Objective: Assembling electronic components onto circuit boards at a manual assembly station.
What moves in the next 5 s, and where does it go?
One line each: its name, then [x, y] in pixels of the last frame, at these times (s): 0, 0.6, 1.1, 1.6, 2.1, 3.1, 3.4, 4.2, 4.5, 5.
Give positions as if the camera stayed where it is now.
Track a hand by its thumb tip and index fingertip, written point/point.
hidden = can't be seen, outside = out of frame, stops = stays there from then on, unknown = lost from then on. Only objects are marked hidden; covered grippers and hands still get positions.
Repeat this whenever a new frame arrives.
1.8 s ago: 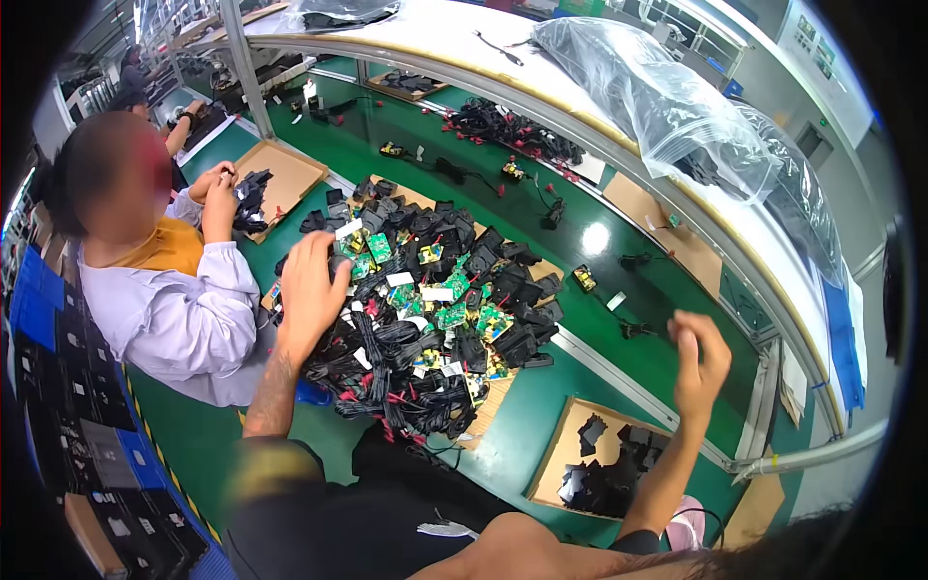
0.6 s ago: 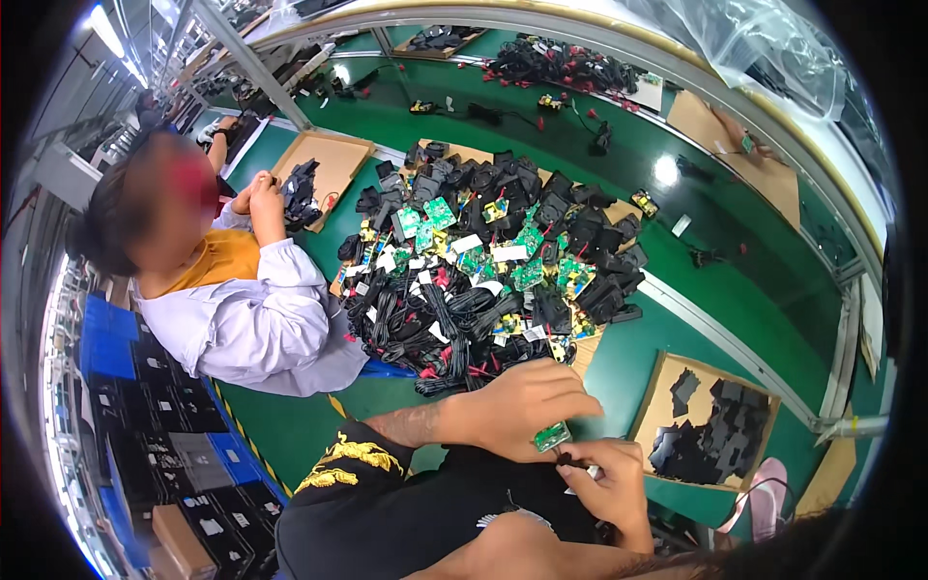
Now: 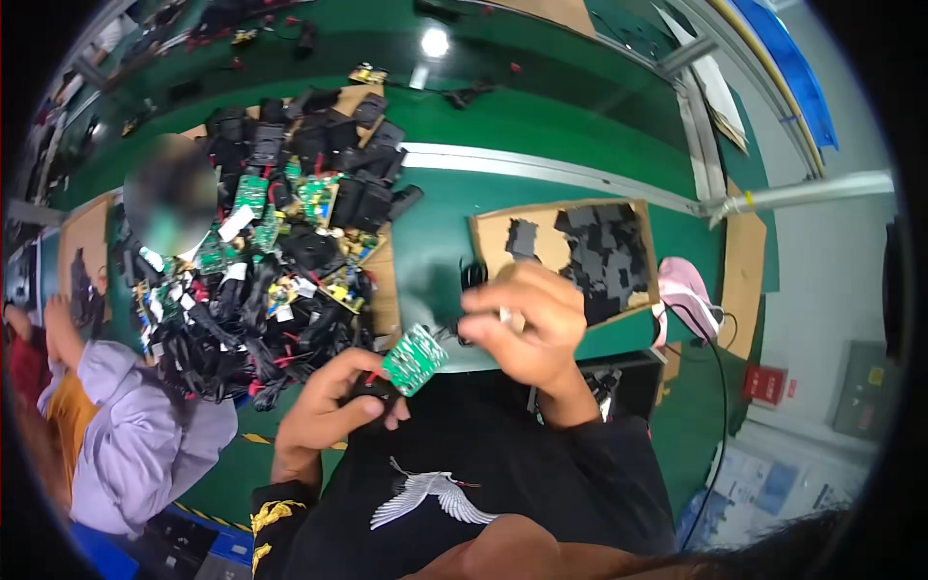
circuit board with black adapter casing and cable: [403, 368] [428, 294] [420, 301] [433, 292] [434, 292] [438, 344] [431, 347] [409, 335] stops
black insulating sheet: [522, 238] [522, 238] [532, 246] [434, 334] [428, 339] hidden hidden hidden hidden hidden
left hand: [379, 404]/[388, 376] [436, 341]/[428, 303] [435, 360]/[422, 305] [443, 368]/[435, 294] [444, 367]/[443, 296] [413, 359]/[427, 343] [394, 324]/[401, 308] [386, 300]/[382, 283] [387, 301]/[383, 284] [402, 314]/[391, 289]
right hand: [461, 318]/[475, 294] [531, 267]/[554, 237] [542, 247]/[548, 241] [449, 338]/[448, 326] [447, 336]/[443, 324] [454, 358]/[461, 334] [432, 377]/[442, 340] [422, 368]/[419, 310] [424, 375]/[408, 309] [416, 354]/[424, 312]

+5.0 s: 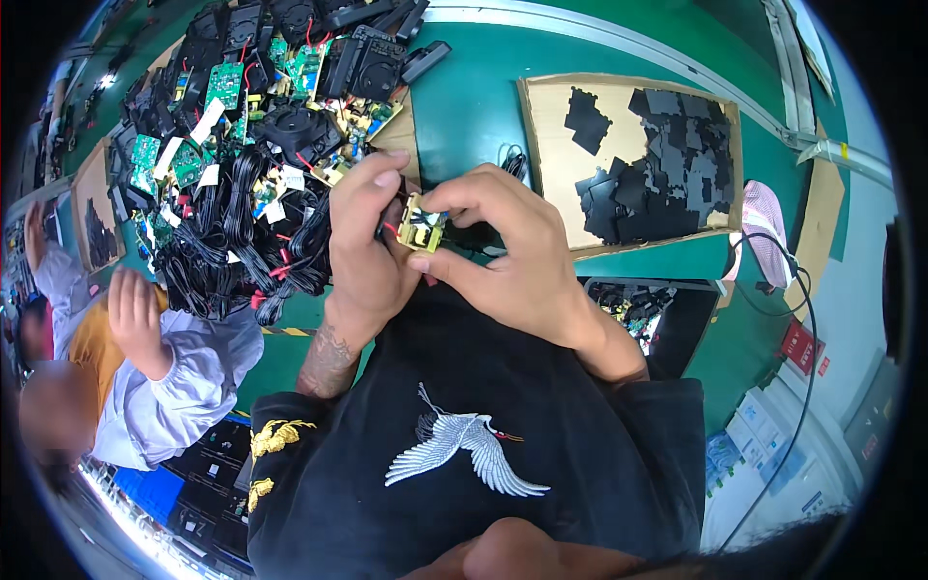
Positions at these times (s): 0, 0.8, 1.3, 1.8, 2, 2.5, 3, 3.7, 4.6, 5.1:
circuit board with black adapter casing and cable: [416, 228] [419, 247] [417, 246] [427, 241] [429, 241] [431, 244] [431, 244] [442, 228] [433, 228] [424, 232]
left hand: [409, 204]/[382, 173] [453, 234]/[407, 190] [451, 226]/[405, 189] [459, 232]/[406, 195] [450, 231]/[399, 209] [443, 228]/[397, 226] [444, 231]/[409, 217] [448, 222]/[415, 204] [454, 240]/[419, 192] [461, 251]/[405, 204]
right hand: [425, 258]/[432, 202] [415, 276]/[429, 221] [414, 269]/[421, 229] [422, 269]/[440, 205] [427, 272]/[433, 198] [436, 270]/[432, 233] [444, 254]/[437, 228] [459, 242]/[462, 214] [442, 247]/[434, 207] [442, 251]/[426, 213]

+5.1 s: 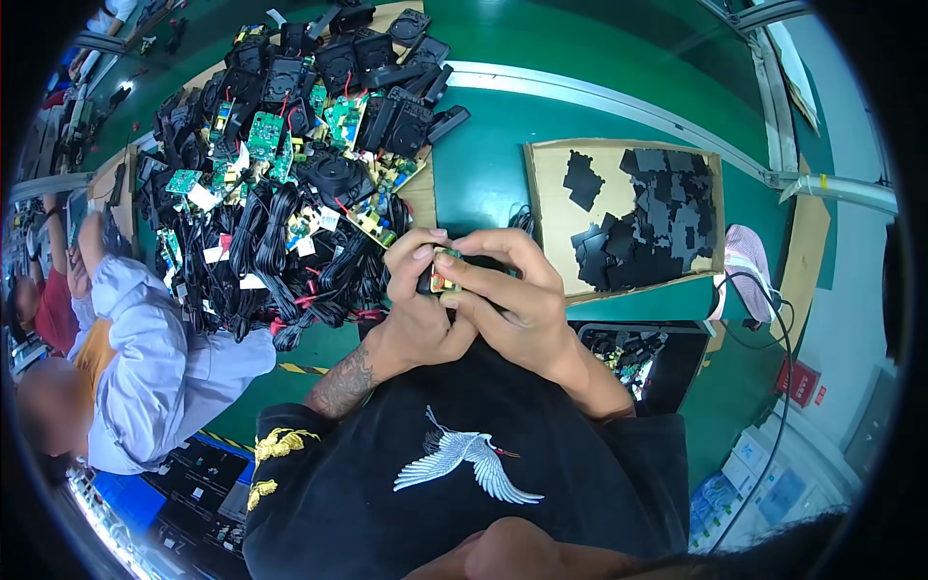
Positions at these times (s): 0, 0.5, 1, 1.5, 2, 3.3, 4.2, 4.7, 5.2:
circuit board with black adapter casing and cable: [441, 274] [437, 279] [432, 289] [456, 337] [466, 315] outside [342, 10] stops
circuit board with black adapter casing and cable: hidden hidden hidden hidden hidden hidden hidden [379, 214] [400, 222]
left hand: [470, 293]/[429, 248] [471, 298]/[434, 252] [448, 308]/[446, 263] [486, 354]/[480, 323] [481, 331]/[490, 305] [509, 313]/[516, 305] [504, 397]/[514, 397] [503, 384]/[513, 385] [445, 312]/[445, 306]
right hand: [455, 292]/[445, 258] [454, 298]/[441, 268] [462, 311]/[447, 282] [454, 356]/[458, 305] [464, 324]/[470, 296] outside [349, 211]/[389, 173] [369, 143]/[392, 140] [408, 249]/[424, 234]

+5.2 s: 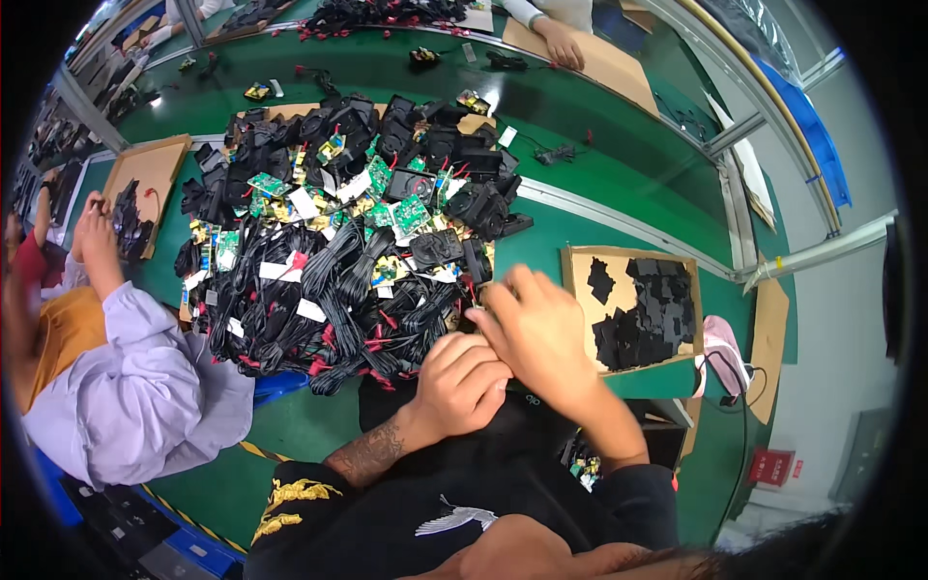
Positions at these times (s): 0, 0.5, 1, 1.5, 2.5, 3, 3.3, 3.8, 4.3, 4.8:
circuit board with black adapter casing and cable: [477, 290] [492, 310] [601, 343] [552, 418] [516, 346] [522, 352] [521, 353] [522, 345] [519, 391] [476, 372]
black insulating sheet: hidden hidden hidden [638, 329] [624, 334] [542, 365] [534, 365] hidden hidden hidden
left hand: [500, 377]/[503, 370] [495, 387]/[499, 376] [505, 431]/[514, 416] [518, 437]/[527, 414] [522, 361]/[521, 331] [533, 401]/[532, 338] [532, 401]/[533, 339] [509, 361]/[514, 354] [477, 377]/[491, 368] [458, 347]/[454, 324]
right hand: [478, 315]/[497, 303] [508, 320]/[508, 312] [634, 346]/[596, 341] [569, 405]/[576, 399] [620, 336]/[627, 330] [529, 368]/[535, 353] [532, 366]/[538, 352] [527, 377]/[529, 357] [527, 423]/[518, 384] [477, 396]/[501, 353]

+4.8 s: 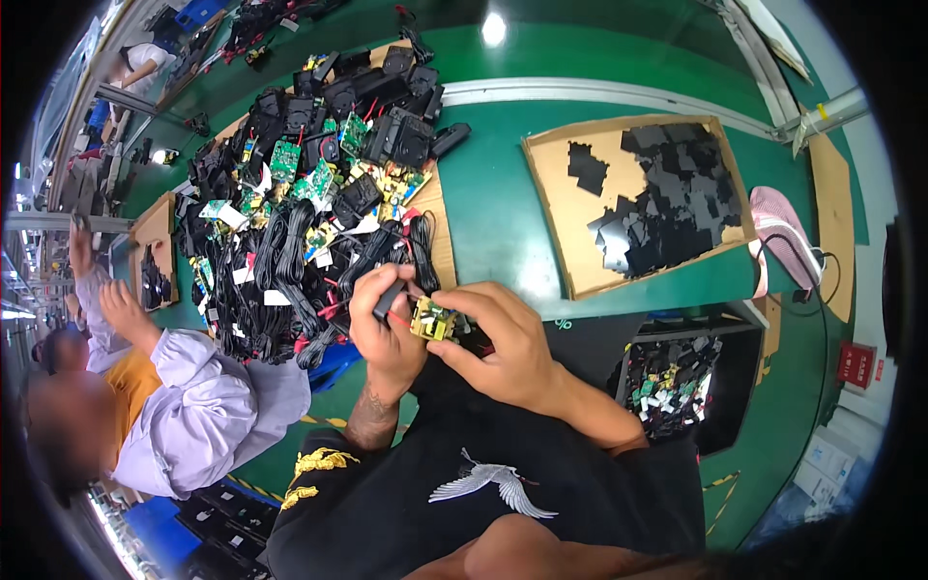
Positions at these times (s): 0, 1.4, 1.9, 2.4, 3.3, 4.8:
circuit board with black adapter casing and cable: [425, 316] [438, 298] [446, 299] [456, 293] [476, 306] [501, 307]
left hand: [402, 294]/[388, 271] [410, 278]/[407, 247] [456, 291]/[435, 257] [461, 285]/[450, 251] [468, 297]/[466, 276] [511, 316]/[491, 277]
right hand: [438, 340]/[442, 290] [452, 321]/[453, 277] [457, 320]/[455, 275] [465, 312]/[460, 280] [487, 315]/[489, 274] [509, 317]/[504, 291]

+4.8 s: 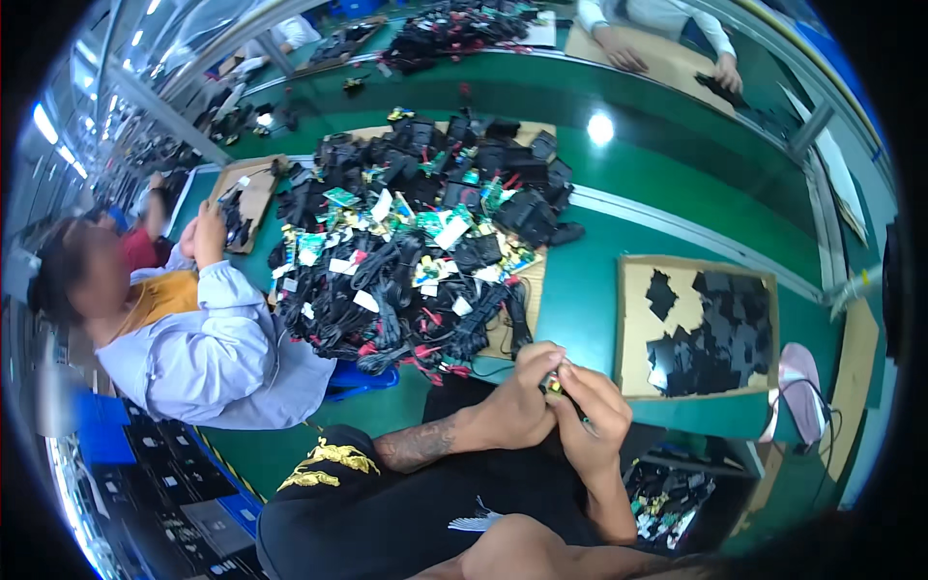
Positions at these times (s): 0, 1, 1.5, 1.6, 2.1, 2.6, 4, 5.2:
circuit board with black adapter casing and cable: [554, 383] [563, 421] [589, 421] [585, 424] [595, 422] [647, 444] [564, 107] [486, 108]
left hand: [555, 395]/[558, 354] [582, 445]/[608, 401] [356, 525]/[512, 542] [350, 523]/[498, 543] [364, 570]/[477, 508] [382, 483]/[420, 493] [524, 400]/[529, 389] [483, 392]/[485, 367]
right hand: [556, 394]/[563, 370] [588, 439]/[590, 391] [603, 438]/[600, 409] [600, 439]/[599, 410] [610, 444]/[612, 419] [670, 472]/[672, 423] [581, 108]/[578, 100] [568, 222]/[545, 188]

